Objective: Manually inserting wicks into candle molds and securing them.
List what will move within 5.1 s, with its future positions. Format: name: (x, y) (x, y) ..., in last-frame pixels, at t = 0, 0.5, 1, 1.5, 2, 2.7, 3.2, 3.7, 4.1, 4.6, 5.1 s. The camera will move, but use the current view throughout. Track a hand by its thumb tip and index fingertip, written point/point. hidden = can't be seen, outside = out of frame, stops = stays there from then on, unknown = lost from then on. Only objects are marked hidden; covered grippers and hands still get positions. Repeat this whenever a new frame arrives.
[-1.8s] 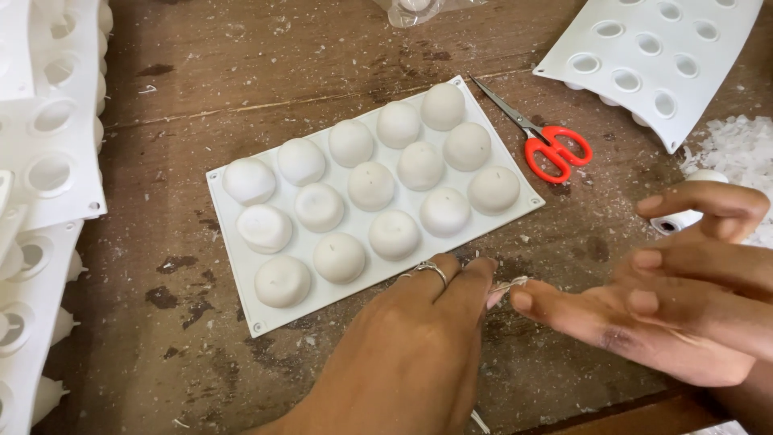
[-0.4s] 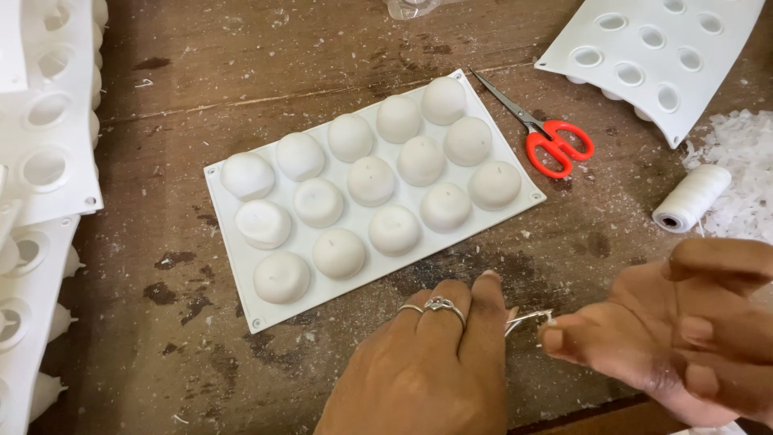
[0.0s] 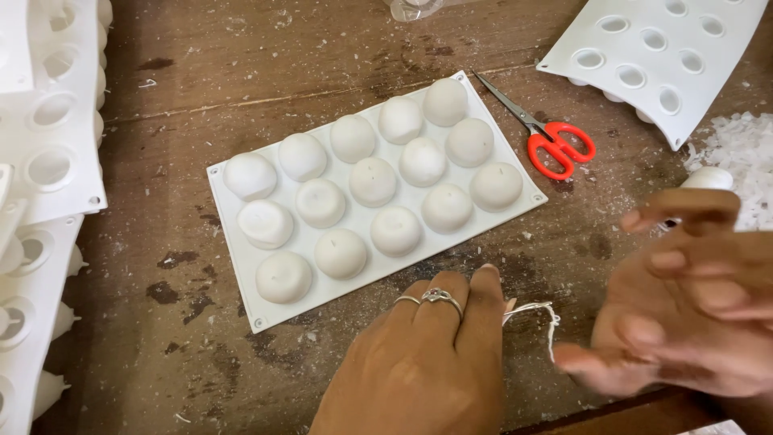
bundle of cut white wicks: (519, 311) (511, 297) (440, 326) stops
metal needle: hidden hidden hidden hidden hidden (488, 232) (556, 122) (498, 93) (502, 97) (499, 101) (490, 117)
single white wick: hidden hidden (495, 262) (476, 211) (469, 220) (499, 226) (573, 111) (516, 80) (518, 78) (518, 78) (499, 98)
left hand: (474, 330)/(479, 270) (478, 339)/(485, 283) (451, 300)/(454, 293) (475, 241)/(498, 227) (469, 232)/(499, 223) (486, 252)/(497, 252) (483, 178)/(486, 141) (484, 152)/(465, 112) (489, 146)/(471, 116) stops
right hand: (601, 324)/(647, 330) (522, 284)/(532, 275) (601, 220)/(598, 215) (481, 262)/(472, 233) (477, 264)/(461, 242) (507, 239)/(495, 215) (600, 99)/(589, 105) (537, 59)/(554, 52) (529, 56)/(543, 54) (527, 54)/(543, 53) (503, 86)/(515, 77)

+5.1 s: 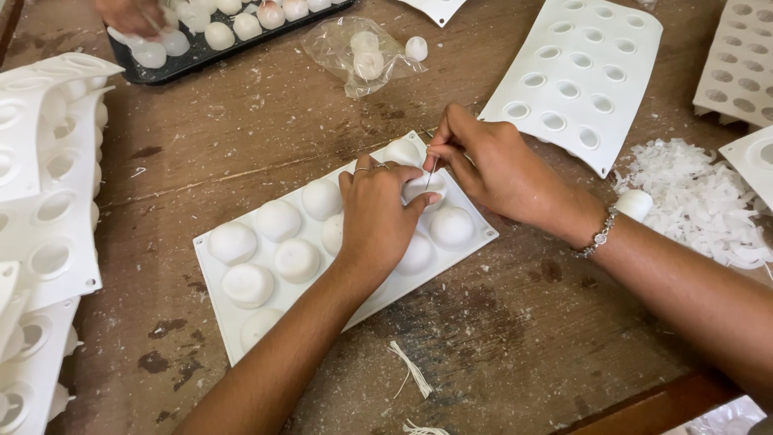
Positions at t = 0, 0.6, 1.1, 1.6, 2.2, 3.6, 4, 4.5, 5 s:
white silicone mold with 15 domes: (343, 239) (344, 238) (342, 241) (342, 239) (345, 241) (336, 261) (333, 264) (315, 267) (304, 276)
single white wick: (435, 162) (428, 169) (428, 162) (428, 156) (428, 149) (341, 205) (347, 198) (352, 213) (358, 221)
left hand: (436, 198)/(420, 178) (435, 211)/(420, 177) (432, 207)/(421, 182) (435, 206)/(418, 183) (437, 170)/(425, 149) (362, 206)/(364, 198) (370, 210)/(361, 172) (397, 242)/(367, 158) (401, 241)/(356, 187)
right hand: (436, 152)/(445, 144) (426, 161)/(430, 155) (434, 153)/(434, 151) (430, 165)/(431, 163) (461, 175)/(474, 184) (422, 207)/(410, 199) (420, 208)/(409, 199) (426, 207)/(412, 202) (478, 220)/(466, 219)

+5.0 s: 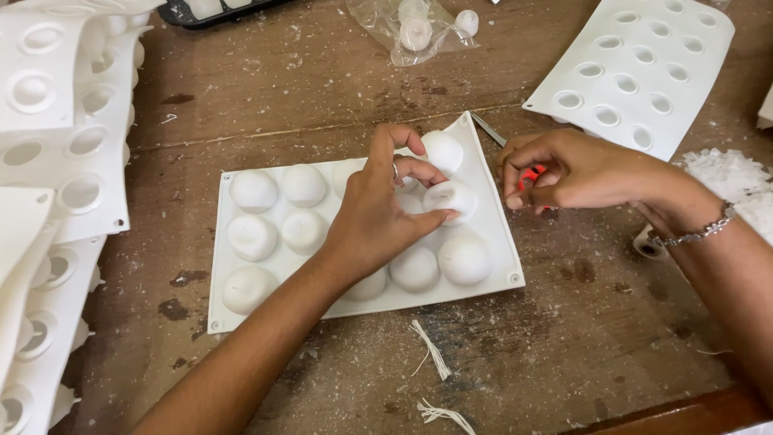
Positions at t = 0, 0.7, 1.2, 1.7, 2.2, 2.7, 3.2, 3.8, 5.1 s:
white silicone mold with 15 domes: (362, 232) (361, 231) (362, 240) (361, 244) (367, 232) (367, 235) (362, 221) (353, 211) (363, 207)
single white wick: (414, 186) (421, 199) hidden hidden hidden hidden (413, 153) hidden hidden
left hand: (454, 212)/(417, 151) (452, 215)/(423, 155) (453, 229)/(436, 168) (455, 237)/(450, 165) (463, 226)/(457, 154) (470, 228)/(461, 188) (444, 174)/(441, 148) (432, 170)/(434, 156) (437, 183)/(423, 159)
right hand: (528, 203)/(515, 201) (559, 230)/(551, 219) (692, 261)/(632, 250) unknown

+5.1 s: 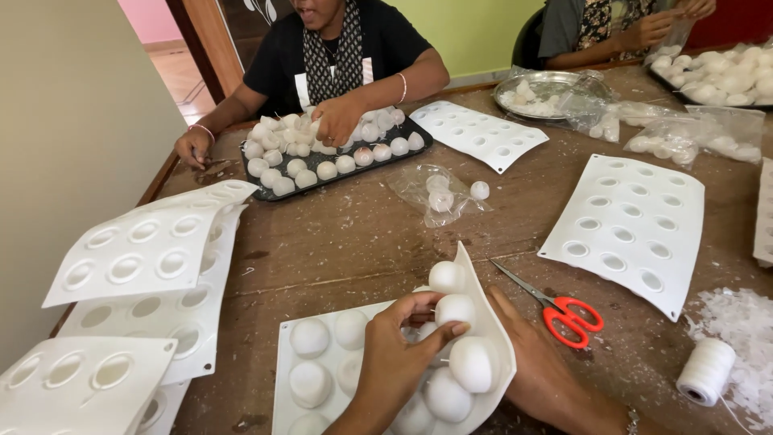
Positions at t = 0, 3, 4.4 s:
white silicone mold with 15 domes: (393, 362) (378, 377) (378, 377)
metal needle: hidden (532, 323) outside
left hand: (462, 335)/(445, 310) (448, 383)/(412, 289) outside
right hand: (469, 362)/(455, 312) (582, 344)/(557, 324) outside

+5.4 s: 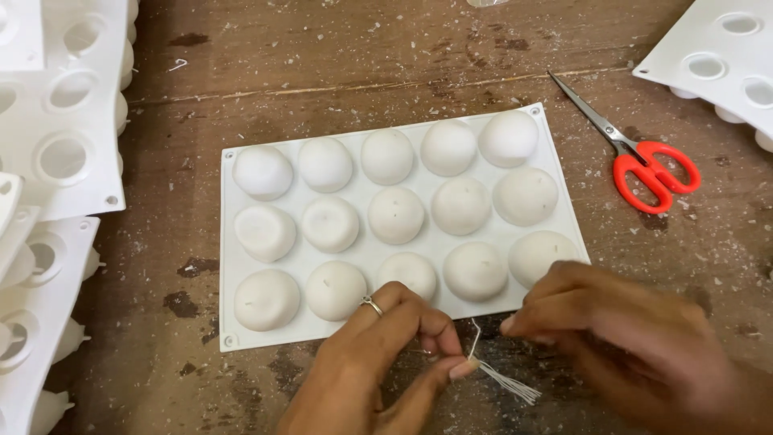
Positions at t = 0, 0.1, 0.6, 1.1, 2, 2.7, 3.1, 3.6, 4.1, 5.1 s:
bundle of cut white wicks: (506, 381) (509, 385) (478, 430) stops
metal needle: (423, 353) (429, 361) (410, 349) hidden hidden hidden hidden (509, 389) (510, 390) (500, 399)
single white wick: (476, 338) (478, 346) (494, 373) hidden hidden hidden (510, 391) (522, 375) (528, 376) (493, 373)
left hand: (460, 371)/(449, 356) (465, 379)/(454, 362) (482, 396)/(478, 366) (480, 386)/(517, 409) (487, 423)/(509, 389) outside/(513, 425) (487, 424)/(490, 415) (488, 419)/(487, 414) (485, 418)/(484, 415) (481, 428)/(476, 430)
right hand: (520, 367)/(501, 328) (510, 367)/(501, 334) (524, 393)/(513, 365) (533, 363)/(521, 343) (505, 395)/(499, 377) (505, 414)/(496, 399) (522, 394)/(509, 375) (522, 387)/(514, 371) (524, 391)/(512, 375) (515, 403)/(533, 358)

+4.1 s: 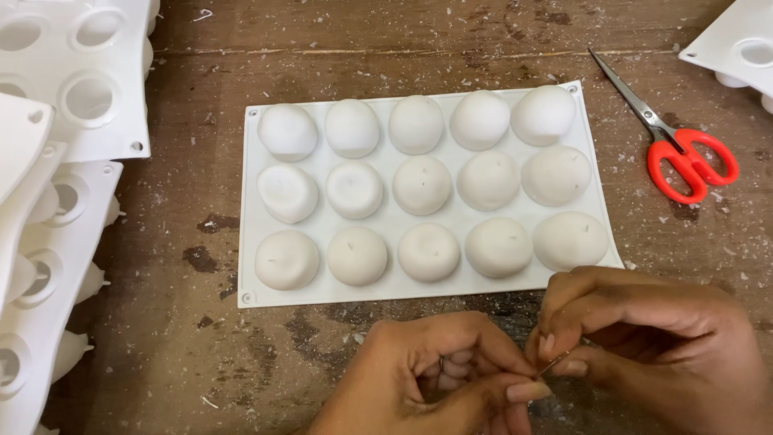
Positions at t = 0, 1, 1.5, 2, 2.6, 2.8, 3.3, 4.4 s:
metal needle: (550, 366) (537, 374) (547, 375) (547, 372) (500, 359) (521, 308) (511, 320) (507, 330)
single white wick: (564, 354) (531, 349) (524, 329) (553, 363) (515, 322) (474, 317) (469, 333) (463, 343)
left hand: (523, 391)/(521, 388) (517, 400)/(511, 403) (523, 406)/(516, 400) (520, 403)/(515, 402) (508, 382)/(503, 348) (361, 254)/(371, 222) (358, 225)/(338, 173) (275, 224)/(260, 174)
right hand: (558, 369)/(549, 352) (549, 379)/(577, 336) unknown

